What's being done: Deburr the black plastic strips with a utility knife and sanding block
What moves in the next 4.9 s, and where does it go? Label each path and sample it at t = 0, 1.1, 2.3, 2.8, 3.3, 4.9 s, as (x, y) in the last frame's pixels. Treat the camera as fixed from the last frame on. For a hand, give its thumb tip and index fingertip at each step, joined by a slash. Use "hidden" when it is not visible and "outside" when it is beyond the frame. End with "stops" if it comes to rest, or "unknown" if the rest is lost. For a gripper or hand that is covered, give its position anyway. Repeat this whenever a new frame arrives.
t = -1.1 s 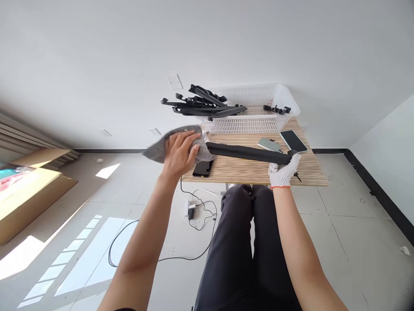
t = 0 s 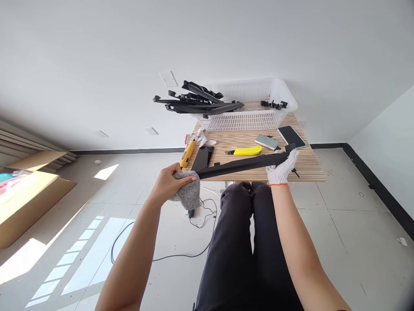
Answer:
long black plastic strip: hidden (223, 186) (237, 167) (234, 174) (234, 176) (229, 176)
grey cloth: (188, 190) (245, 174) (197, 177) (186, 191) (184, 192) (165, 189)
left hand: (196, 177)/(177, 178) (280, 160)/(280, 145) (181, 179)/(190, 170) (182, 189)/(181, 196) (182, 191)/(176, 202) (164, 181)/(181, 167)

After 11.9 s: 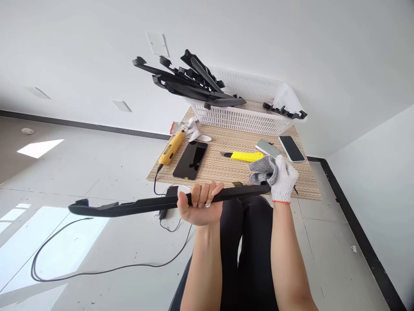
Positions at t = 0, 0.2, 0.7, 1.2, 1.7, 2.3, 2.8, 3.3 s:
long black plastic strip: (191, 200) (186, 204) (180, 212) (182, 208) (181, 206) (186, 204) (186, 204) (196, 199)
grey cloth: (264, 170) (260, 171) (260, 173) (261, 172) (256, 174) (265, 170) (260, 179) (258, 185)
left hand: (178, 191)/(196, 205) (179, 194)/(197, 207) (184, 206)/(199, 213) (176, 204)/(194, 212) (177, 197)/(191, 209) (174, 198)/(191, 207) (174, 193)/(189, 208) (180, 188)/(192, 204)
right hand: (279, 155)/(275, 171) (272, 162)/(269, 162) (265, 168)/(266, 158) (264, 170)/(266, 157) (266, 167)/(261, 166) (277, 169)/(267, 156) (269, 182)/(262, 171) (266, 182)/(258, 178)

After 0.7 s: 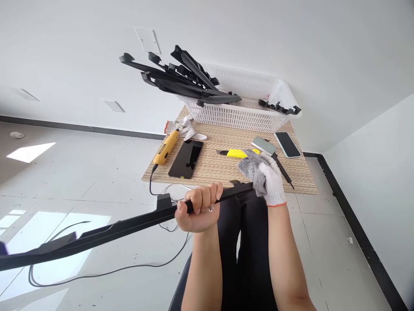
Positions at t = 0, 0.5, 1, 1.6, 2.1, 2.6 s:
long black plastic strip: (175, 211) (177, 207) (176, 205) (182, 203) (181, 202) (191, 197)
grey cloth: (256, 169) (257, 168) (252, 171) (261, 166) (256, 176) (254, 182)
left hand: (177, 204)/(195, 212) (170, 203)/(189, 210) (171, 196)/(186, 207) (168, 197)/(187, 206) (167, 192)/(184, 206) (174, 187)/(188, 202)
right hand: (261, 164)/(261, 154) (261, 166)/(262, 154) (261, 164)/(257, 162) (273, 165)/(263, 152) (264, 178)/(258, 167) (261, 178)/(254, 175)

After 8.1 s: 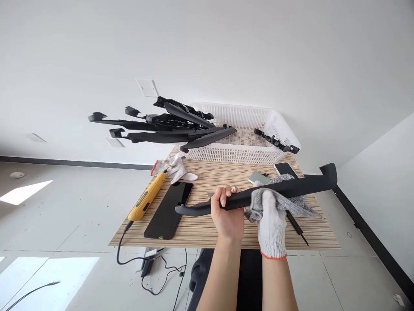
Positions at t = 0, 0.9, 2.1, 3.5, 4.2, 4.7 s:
long black plastic strip: (254, 196) (246, 199) (266, 201) (262, 203) (274, 202) (270, 207)
grey cloth: (279, 199) (269, 201) (283, 201) hidden (246, 206) (265, 200)
left hand: (219, 187)/(221, 206) (216, 190)/(218, 210) (209, 193)/(216, 199) (186, 201)/(196, 228) (188, 200)/(199, 227) (182, 197)/(189, 226)
right hand: (260, 191)/(264, 185) (275, 192)/(269, 189) (276, 195)/(280, 188) unknown

